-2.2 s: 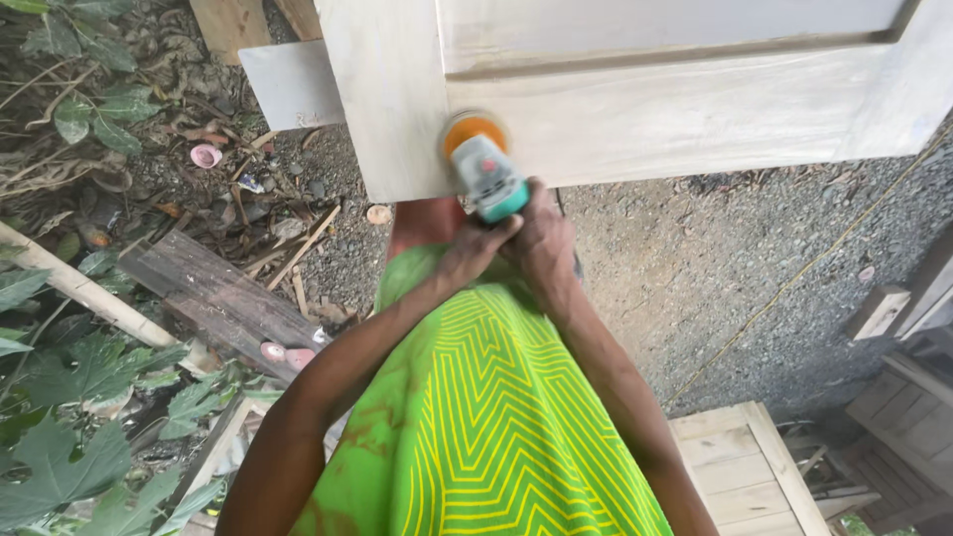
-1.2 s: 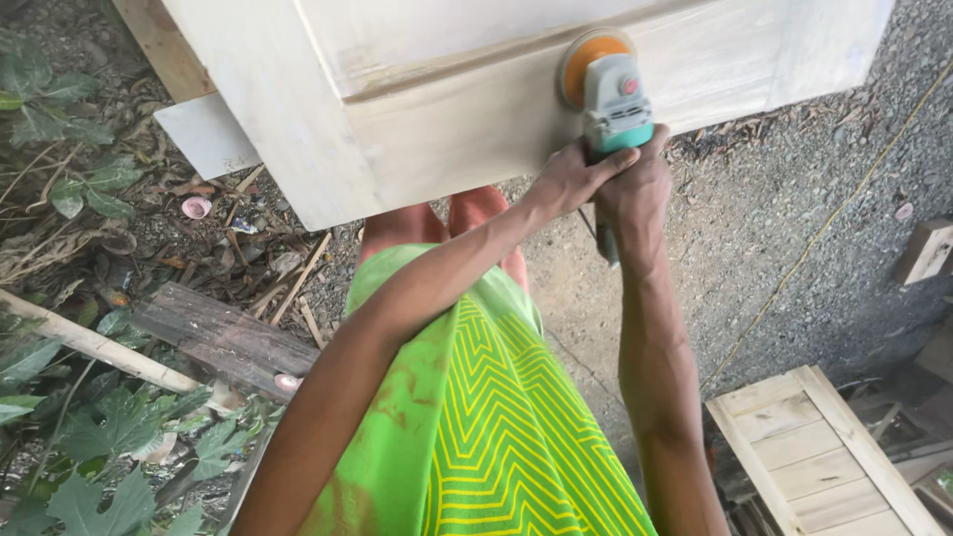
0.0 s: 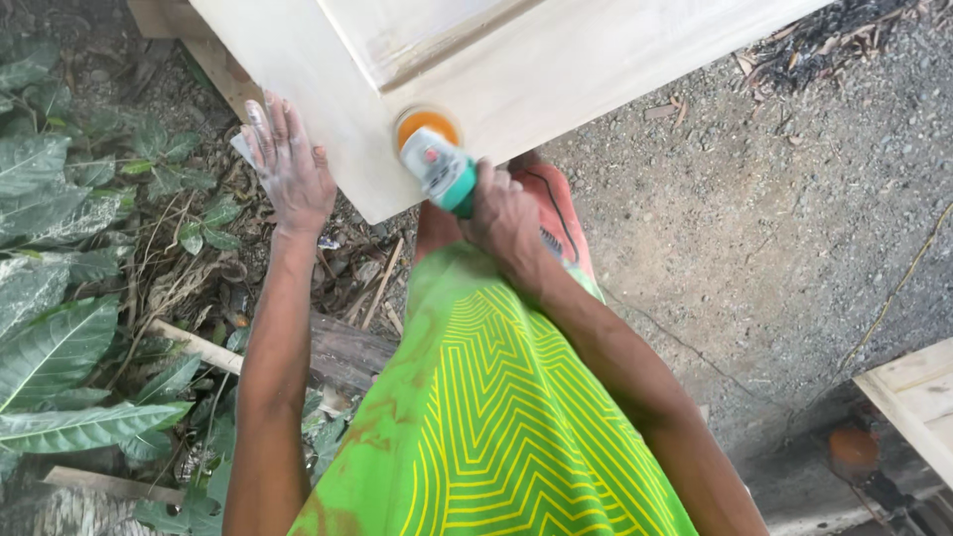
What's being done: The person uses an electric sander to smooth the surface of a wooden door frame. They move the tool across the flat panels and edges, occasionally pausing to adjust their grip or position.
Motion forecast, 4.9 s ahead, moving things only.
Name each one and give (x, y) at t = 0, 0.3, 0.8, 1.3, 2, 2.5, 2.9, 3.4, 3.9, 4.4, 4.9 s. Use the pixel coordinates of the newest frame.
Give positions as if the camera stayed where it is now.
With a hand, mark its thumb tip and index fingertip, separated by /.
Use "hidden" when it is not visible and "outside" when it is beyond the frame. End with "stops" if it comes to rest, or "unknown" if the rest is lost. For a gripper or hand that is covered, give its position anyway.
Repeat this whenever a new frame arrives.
teal and grey electric sander with orange disc: (451, 182) (512, 176) (466, 186) (709, 97) (719, 88) (459, 211) (620, 141) outside (782, 50) (504, 163) (490, 6)
left hand: (323, 144)/(289, 99) (394, 136)/(356, 86) (362, 128)/(314, 82) (515, 141)/(478, 81) (683, 150)/(669, 127) (481, 227)/(488, 215) (640, 168)/(627, 156) (803, 90)/(779, 56) (444, 158)/(385, 143) (525, 191)/(513, 153) (493, 21)/(511, 28)
right hand: (466, 210)/(487, 171) (506, 200)/(542, 165) (488, 222)/(506, 180) (691, 138)/(745, 99) (683, 112)/(749, 70) (483, 236)/(494, 194) (606, 170)/(652, 133) (921, 30)/outside (751, 90)/(821, 40) (517, 191)/(537, 121) (486, 58)/outside

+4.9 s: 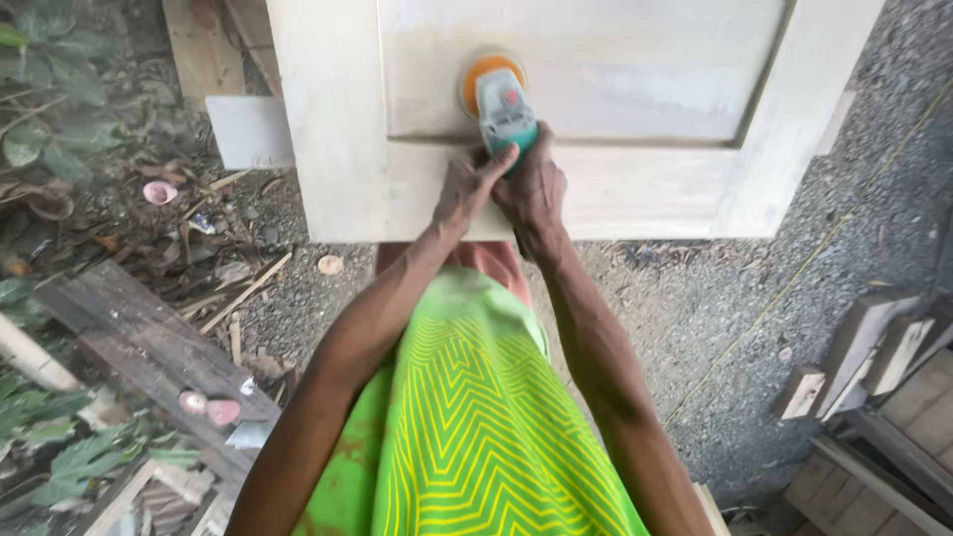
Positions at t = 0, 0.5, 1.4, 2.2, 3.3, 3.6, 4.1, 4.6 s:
teal and grey electric sander with orange disc: (509, 131) (531, 140) (714, 117) (705, 98) (709, 100) (757, 96) stops
left hand: (513, 146)/(514, 151) (523, 159)/(522, 166) (719, 137)/(681, 165) (708, 108)/(677, 134) (720, 104)/(692, 121) (769, 94)/(733, 117) (766, 103)/(723, 127) (762, 102)/(721, 124)
right hand: (489, 161)/(541, 122) (500, 160)/(552, 138) (678, 134)/(730, 120) (686, 107)/(735, 95) (686, 113)/(740, 105) (728, 100)/(771, 104) (727, 105)/(769, 112) (738, 99)/(777, 105)

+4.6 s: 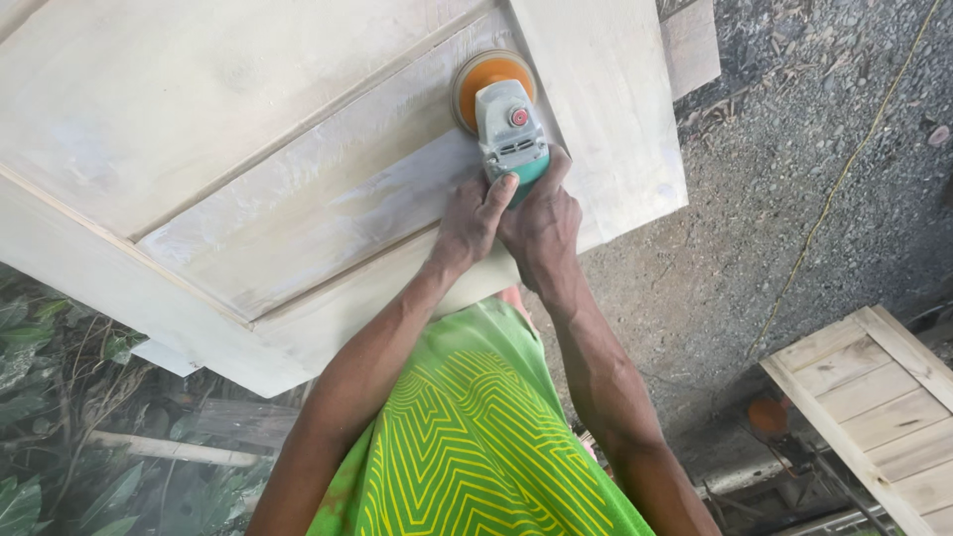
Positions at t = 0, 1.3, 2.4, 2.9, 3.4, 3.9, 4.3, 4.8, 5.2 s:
teal and grey electric sander with orange disc: (518, 158) (435, 197) (478, 188) (386, 260) (446, 221) (294, 272) (346, 227) (285, 254) (263, 267)
left hand: (510, 175)/(513, 174) (430, 218)/(446, 210) (461, 220)/(474, 224) (384, 280)/(404, 246) (435, 253)/(448, 253) (294, 297)/(326, 272) (344, 258)/(369, 239) (271, 282)/(313, 254) (255, 292)/(301, 263)
right hand: (487, 180)/(543, 149) (411, 227)/(461, 181) (445, 209)/(486, 189) (391, 274)/(411, 234) (412, 244)/(452, 217) (298, 295)/(309, 257) (317, 258)/(345, 227) (270, 281)/(297, 241) (263, 288)/(282, 247)

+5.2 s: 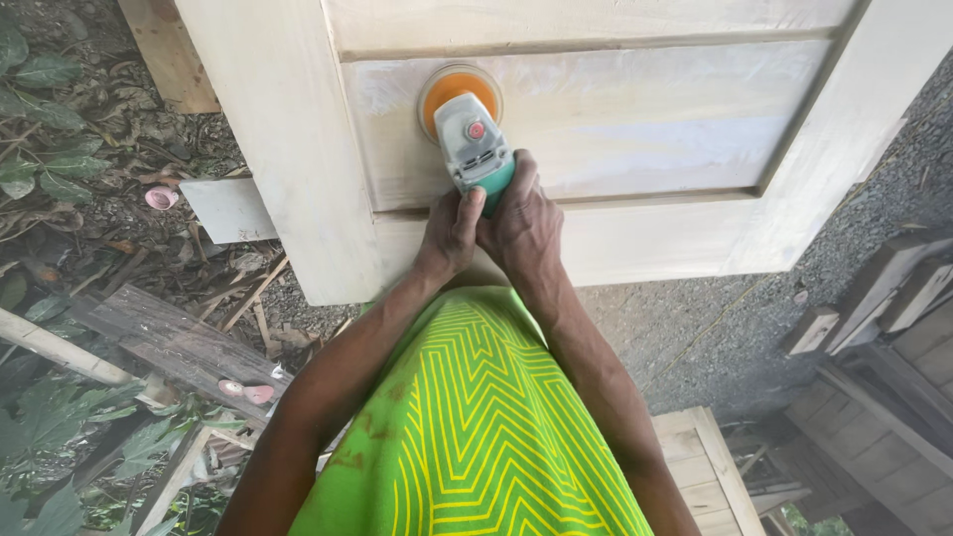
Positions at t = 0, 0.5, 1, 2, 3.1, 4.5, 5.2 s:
teal and grey electric sander with orange disc: (485, 168) (589, 161) (664, 153) (689, 162) (775, 152) (775, 149) (755, 97)
left hand: (484, 189)/(502, 182) (582, 178)/(581, 180) (663, 170)/(647, 175) (679, 184)/(642, 201) (779, 169)/(722, 182) (783, 163)/(730, 171) (764, 113)/(713, 131)
right hand: (474, 190)/(525, 158) (558, 177)/(617, 154) (630, 171)/(693, 146) (663, 171)/(710, 160) (750, 160)/(807, 156) (752, 157)/(796, 162) (724, 126)/(778, 122)

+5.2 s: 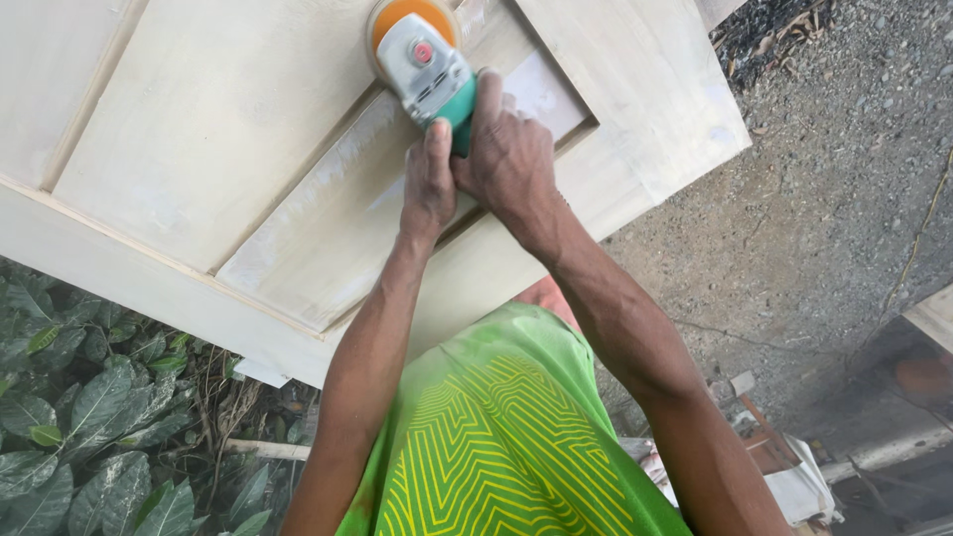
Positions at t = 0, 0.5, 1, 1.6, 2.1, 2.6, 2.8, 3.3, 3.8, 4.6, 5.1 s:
teal and grey electric sander with orange disc: (442, 94) (481, 60) (550, 161) (546, 188) (535, 198) (538, 141) (478, 140) (509, 128) (559, 170) (507, 218) (407, 287)
left hand: (433, 121)/(466, 126) (471, 92)/(502, 107) (540, 178)/(546, 175) (539, 214)/(543, 211) (538, 218)/(547, 214) (531, 166)/(540, 169) (478, 167)/(496, 166) (503, 154)/(519, 154) (554, 194)/(555, 196) (510, 244)/(521, 237) (436, 294)/(449, 272)
right hand: (442, 137)/(485, 90) (466, 101)/(519, 64) (522, 183)/(579, 151) (526, 209)/(570, 183) (526, 222)/(572, 184) (521, 170)/(572, 132) (481, 177)/(523, 133) (497, 163)/(548, 119) (538, 198)/(589, 161) (510, 242)/(537, 209) (424, 310)/(433, 267)

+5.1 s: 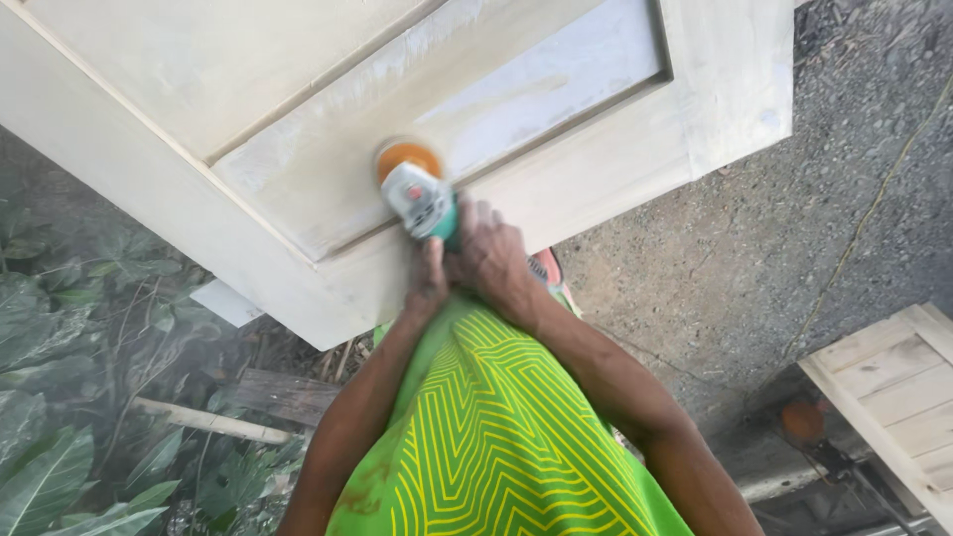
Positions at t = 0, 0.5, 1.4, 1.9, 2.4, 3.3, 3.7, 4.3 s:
teal and grey electric sander with orange disc: (430, 214) (538, 170) (492, 192) (530, 165) (366, 262) (353, 266) (333, 274) (285, 233)
left hand: (459, 227)/(469, 212) (530, 199)/(535, 198) (492, 217)/(508, 206) (526, 196)/(531, 206) (366, 283)/(388, 253) (332, 293)/(360, 263) (312, 303)/(343, 273) (269, 261)/(317, 256)
right hand: (448, 239)/(470, 193) (511, 195)/(550, 164) (474, 211)/(499, 180) (500, 196)/(540, 165) (371, 275)/(381, 239) (357, 284)/(368, 237) (342, 295)/(351, 246) (281, 260)/(293, 212)

